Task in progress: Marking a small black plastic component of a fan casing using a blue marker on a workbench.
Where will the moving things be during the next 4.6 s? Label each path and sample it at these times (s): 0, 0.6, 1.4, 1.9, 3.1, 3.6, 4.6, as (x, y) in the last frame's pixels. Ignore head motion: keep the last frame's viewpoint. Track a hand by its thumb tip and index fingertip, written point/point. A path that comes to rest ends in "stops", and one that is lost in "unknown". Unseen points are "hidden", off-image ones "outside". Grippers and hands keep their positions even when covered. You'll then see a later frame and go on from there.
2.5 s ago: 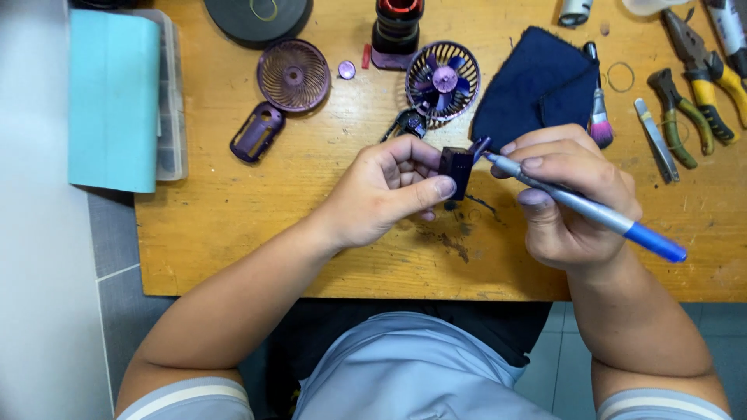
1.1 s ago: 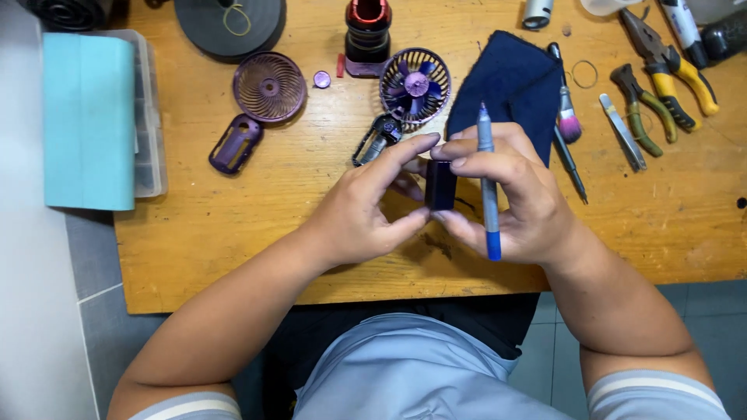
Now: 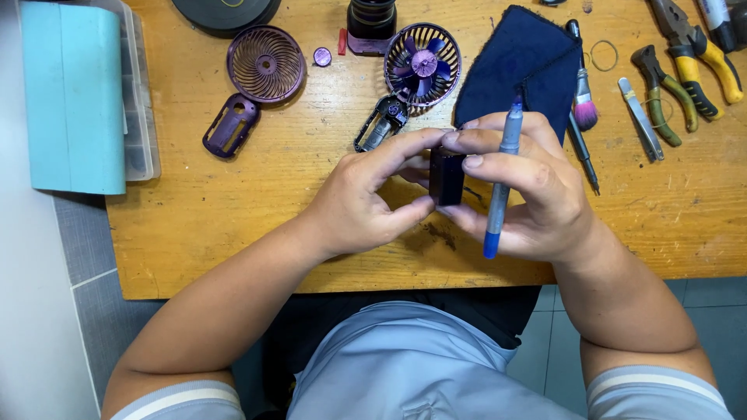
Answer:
small black plastic fan component: (447, 175) (440, 168) stops
blue and silver marker: (503, 178) (579, 196) (569, 199) (568, 202) (563, 202) (560, 195) (564, 192)
right hand: (441, 208)/(469, 165) (521, 190)/(505, 155) (499, 191)/(487, 170) (497, 191)/(485, 176) (492, 198)/(482, 182) (496, 191)/(486, 166) (505, 180)/(500, 161)

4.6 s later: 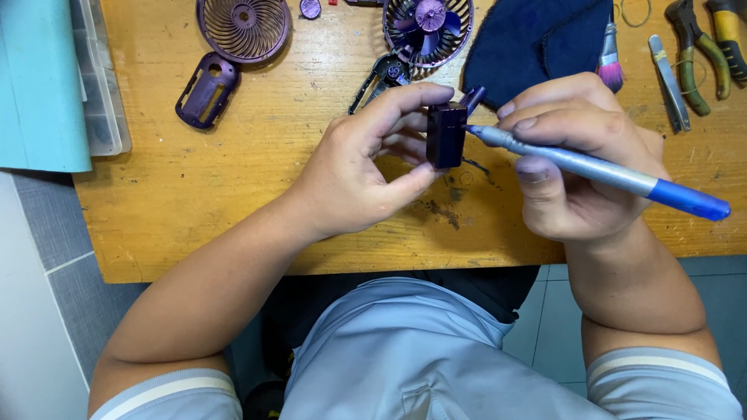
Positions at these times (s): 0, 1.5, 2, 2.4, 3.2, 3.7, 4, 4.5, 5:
blue and silver marker: (596, 170) (587, 176) (587, 172) (588, 169) (583, 176) (587, 172) (591, 170) (581, 178) (583, 176)
right hand: (526, 156)/(520, 133) (518, 168)/(504, 143) (517, 164)/(504, 143) (513, 168)/(504, 145) (508, 170)/(499, 148) (512, 161)/(504, 139) (522, 159)/(524, 138) (507, 168)/(508, 149) (510, 165)/(511, 147)

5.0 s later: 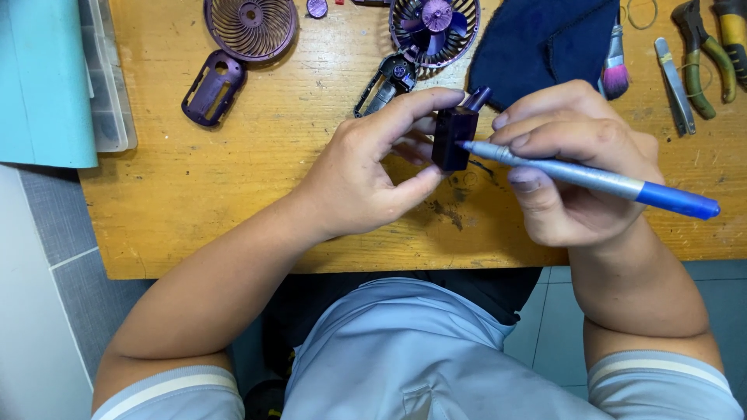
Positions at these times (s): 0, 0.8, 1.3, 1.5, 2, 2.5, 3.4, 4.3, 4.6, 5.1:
blue and silver marker: (589, 177) (587, 178) (583, 185) (587, 179) (585, 187) (584, 193) (580, 182) (594, 180) stops
right hand: (516, 165)/(518, 148) (513, 169)/(516, 146) (507, 175)/(505, 159) (513, 174)/(511, 149) (508, 180)/(503, 158) (508, 183)/(504, 165) (512, 179)/(507, 162) (518, 174)/(509, 158) (517, 172)/(513, 154) (518, 174)/(514, 161)

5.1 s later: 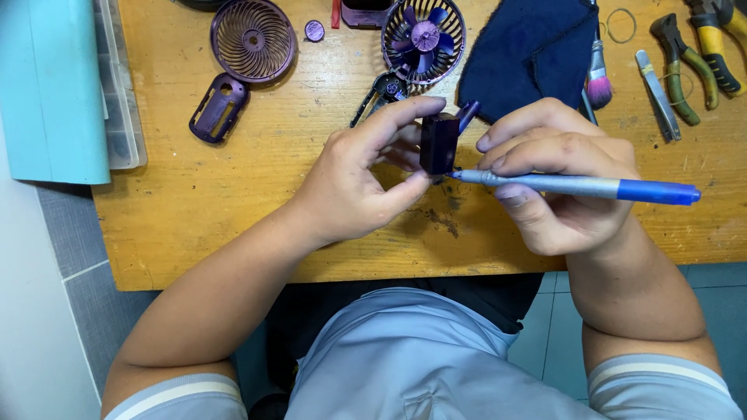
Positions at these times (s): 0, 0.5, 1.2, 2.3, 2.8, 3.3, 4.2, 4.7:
blue and silver marker: (575, 186) (578, 179) (604, 167) (589, 169) (585, 169) (585, 169) (585, 172) (584, 175)
left hand: (428, 174)/(441, 105) (427, 175)/(441, 105) (428, 177)/(442, 111) stops
right hand: (502, 180)/(499, 168) (502, 176)/(501, 161) (544, 164)/(536, 145) (512, 160)/(515, 140) (510, 162)/(515, 139) (514, 158)/(516, 140) (509, 164)/(510, 148) (506, 167)/(507, 151)

